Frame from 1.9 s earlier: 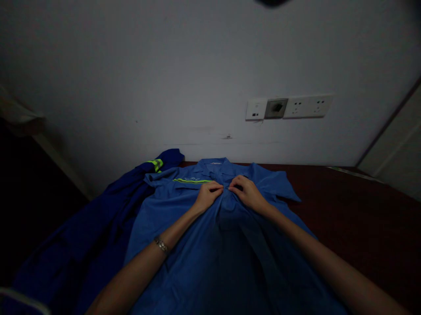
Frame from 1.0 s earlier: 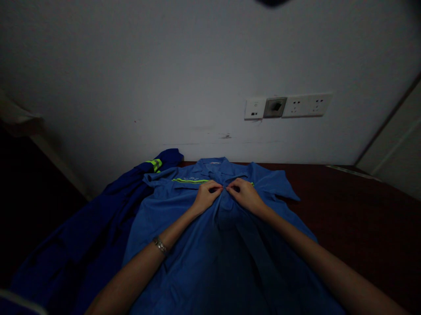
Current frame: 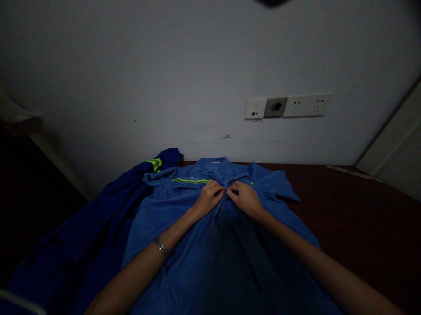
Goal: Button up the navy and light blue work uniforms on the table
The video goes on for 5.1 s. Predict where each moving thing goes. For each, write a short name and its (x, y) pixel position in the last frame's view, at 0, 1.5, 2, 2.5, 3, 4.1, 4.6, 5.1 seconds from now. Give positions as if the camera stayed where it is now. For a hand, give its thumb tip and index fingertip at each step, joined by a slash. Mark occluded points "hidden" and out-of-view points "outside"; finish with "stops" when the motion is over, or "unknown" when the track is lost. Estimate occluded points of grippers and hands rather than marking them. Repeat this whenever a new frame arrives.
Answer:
left hand: (224, 192)/(227, 192) (225, 191)/(225, 194) (225, 189)/(225, 191) (226, 188)/(227, 191) (232, 198)/(225, 198) (227, 198)/(217, 199) (223, 201)/(213, 199) (225, 193)/(217, 198)
right hand: (228, 190)/(228, 194) (244, 171)/(244, 169) (227, 192)/(225, 192) (224, 196)/(226, 193) (226, 195)/(228, 194) (224, 197)/(226, 195) (223, 196)/(224, 195) (226, 193)/(223, 194)

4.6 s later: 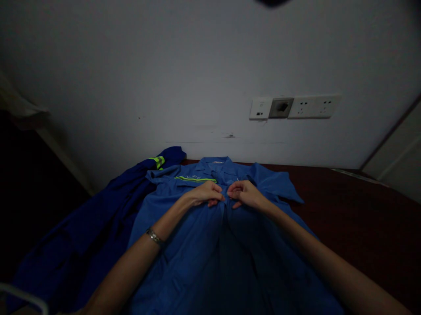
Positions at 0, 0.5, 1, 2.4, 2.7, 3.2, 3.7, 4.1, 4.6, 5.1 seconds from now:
light blue work shirt: (227, 234) (227, 234) (226, 234) (227, 234) (227, 234) (227, 233) (227, 234) (227, 234) (221, 223) (216, 215)
left hand: (226, 201)/(216, 198) (228, 192)/(220, 197) (226, 184)/(220, 192) (225, 187)/(222, 191) (226, 190)/(224, 192) (229, 192)/(227, 193) (227, 192)/(226, 194) (223, 189)/(220, 193) (203, 181)/(202, 184) (202, 183)/(201, 184)
right hand: (227, 195)/(227, 194) (229, 192)/(226, 193) (222, 195)/(221, 187) (232, 189)/(228, 180) (232, 190)/(228, 181) (228, 187)/(229, 187) (228, 186)/(230, 186) (235, 178)/(235, 181) (242, 168)/(239, 166) (231, 164)/(231, 165)

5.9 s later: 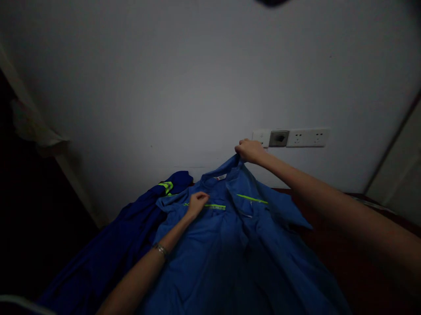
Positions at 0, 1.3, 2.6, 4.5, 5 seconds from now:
light blue work shirt: (237, 245) (240, 250) (227, 246) (174, 275) (175, 264)
left hand: (209, 196)/(209, 197) (213, 146)/(210, 147) (227, 139)/(225, 139) (214, 190)/(208, 184) (253, 218)/(248, 208)
right hand: (241, 152)/(238, 152) (263, 120)/(261, 118) (223, 103)/(225, 102) (177, 284)/(179, 242) (286, 242)/(280, 236)

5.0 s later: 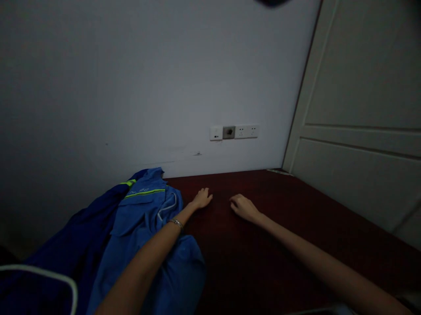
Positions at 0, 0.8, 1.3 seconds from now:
right hand: (232, 204)/(229, 202) (238, 197)/(237, 194) (238, 197)/(236, 194)

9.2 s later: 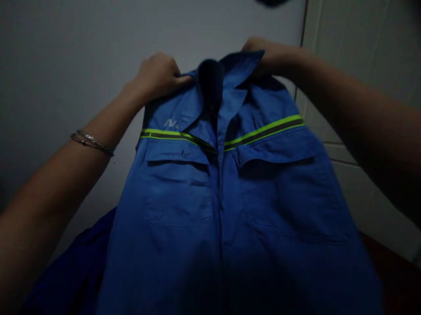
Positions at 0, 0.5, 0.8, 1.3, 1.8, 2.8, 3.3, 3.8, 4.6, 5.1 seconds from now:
light blue work shirt: (227, 201) (226, 239) (227, 236) (227, 240) (214, 234) stops
navy work uniform: (76, 276) (76, 276) (76, 276) (76, 276) (76, 276) (76, 276) (79, 290) (87, 278) outside hidden
left hand: (193, 81)/(176, 88) (199, 153)/(187, 155) (206, 175)/(197, 175) (197, 186)/(195, 189) (174, 206)/(175, 205) (107, 226)/(100, 220) unknown
right hand: (238, 84)/(247, 83) (224, 150)/(224, 150) (225, 171)/(226, 171) (233, 178)/(232, 176) (254, 190)/(252, 188) (153, 211)/(156, 207) (143, 220)/(147, 217) (140, 220)/(143, 214) (93, 216)/(84, 204) (74, 214)/(78, 201)

